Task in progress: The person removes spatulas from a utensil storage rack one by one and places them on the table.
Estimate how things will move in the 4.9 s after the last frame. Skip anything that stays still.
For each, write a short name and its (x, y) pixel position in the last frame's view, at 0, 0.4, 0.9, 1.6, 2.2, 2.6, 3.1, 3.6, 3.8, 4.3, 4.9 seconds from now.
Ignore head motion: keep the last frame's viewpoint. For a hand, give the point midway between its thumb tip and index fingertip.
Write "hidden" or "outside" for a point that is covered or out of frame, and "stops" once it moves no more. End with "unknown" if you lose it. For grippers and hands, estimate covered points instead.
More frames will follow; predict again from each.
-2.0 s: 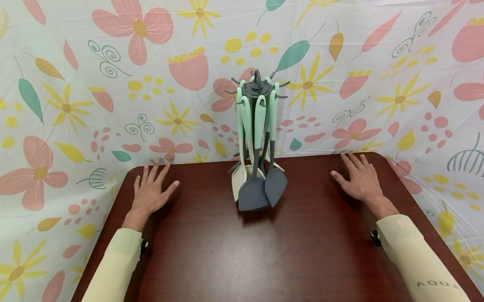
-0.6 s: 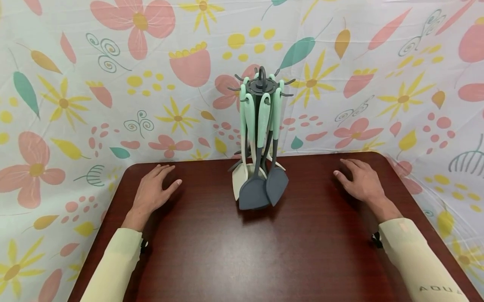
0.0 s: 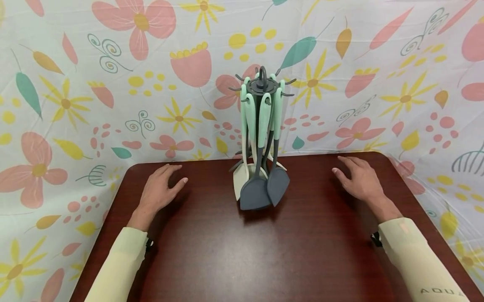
left hand: (191, 173) (197, 172) (202, 170) (203, 169) (208, 167) (212, 166) (217, 164) (220, 162) (222, 162) (229, 161) (237, 159)
right hand: (345, 163) (341, 162) (335, 159) (327, 158) (324, 157) (320, 159) (316, 158) (313, 158) (311, 157) (308, 156) (305, 153)

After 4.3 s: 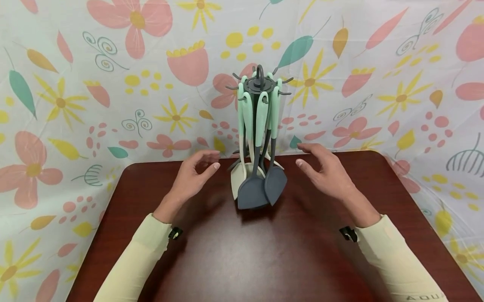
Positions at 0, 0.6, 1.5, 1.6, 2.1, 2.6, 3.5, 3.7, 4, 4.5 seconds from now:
left hand: (227, 160) (234, 158) (244, 156) (244, 156) (250, 155) (255, 152) (263, 152) stops
right hand: (305, 155) (302, 152) (295, 152) (295, 152) (293, 153) (289, 155) (284, 154) stops

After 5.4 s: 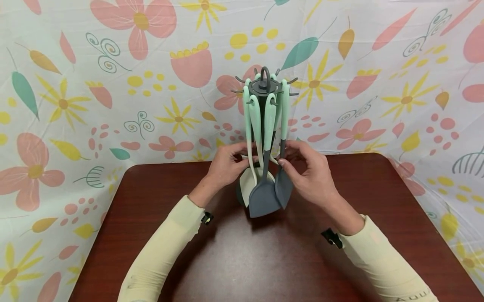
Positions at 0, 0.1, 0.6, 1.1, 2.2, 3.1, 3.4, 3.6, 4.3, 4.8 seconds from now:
gray spatula with mint handle: (283, 151) (283, 151) (285, 150) (285, 150) (291, 150) (302, 152) (305, 153) (306, 154) (309, 156) (309, 160)
right hand: (289, 153) (289, 154) (290, 154) (292, 154) (296, 155) (307, 159) (309, 159) (310, 160) (314, 162) (313, 165)

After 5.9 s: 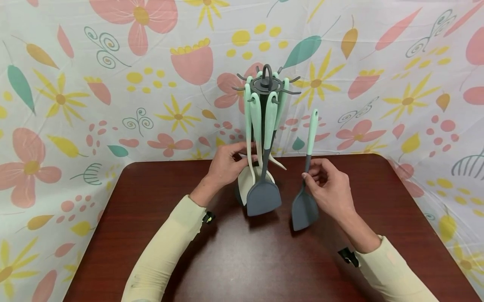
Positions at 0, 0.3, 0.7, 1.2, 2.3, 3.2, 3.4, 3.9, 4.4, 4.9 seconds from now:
gray spatula with mint handle: (307, 165) (307, 167) (308, 171) (307, 175) (304, 187) (303, 196) (304, 197) stops
right hand: (313, 170) (313, 172) (314, 175) (314, 179) (312, 191) (312, 198) stops

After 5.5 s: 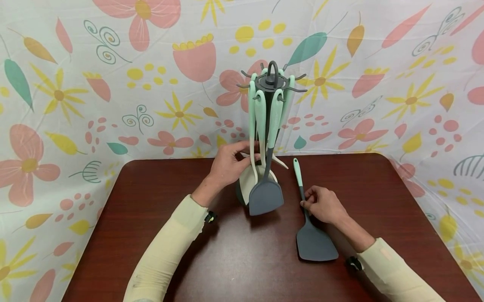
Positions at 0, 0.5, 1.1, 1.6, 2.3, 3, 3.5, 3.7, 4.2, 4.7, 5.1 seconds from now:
gray spatula with mint handle: (304, 201) (304, 202) (302, 202) (303, 203) (304, 229) stops
right hand: (311, 201) (311, 202) (311, 203) (311, 201) (313, 188) (306, 177) (301, 168) (298, 166) (284, 160) (276, 159) (275, 159)

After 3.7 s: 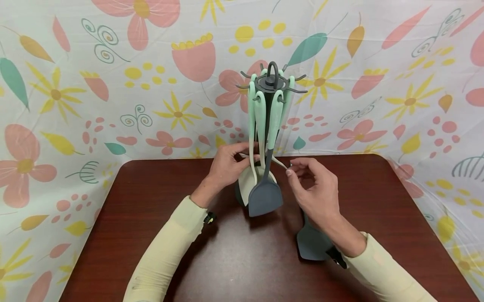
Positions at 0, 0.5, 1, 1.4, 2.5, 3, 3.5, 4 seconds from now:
gray spatula with mint handle: (268, 157) (268, 157) (269, 157) (270, 156) (272, 156) (273, 156) (277, 158) (284, 160)
right hand: (298, 167) (284, 161) (276, 160) (274, 160) (276, 160) (276, 161) (280, 164) (287, 165)

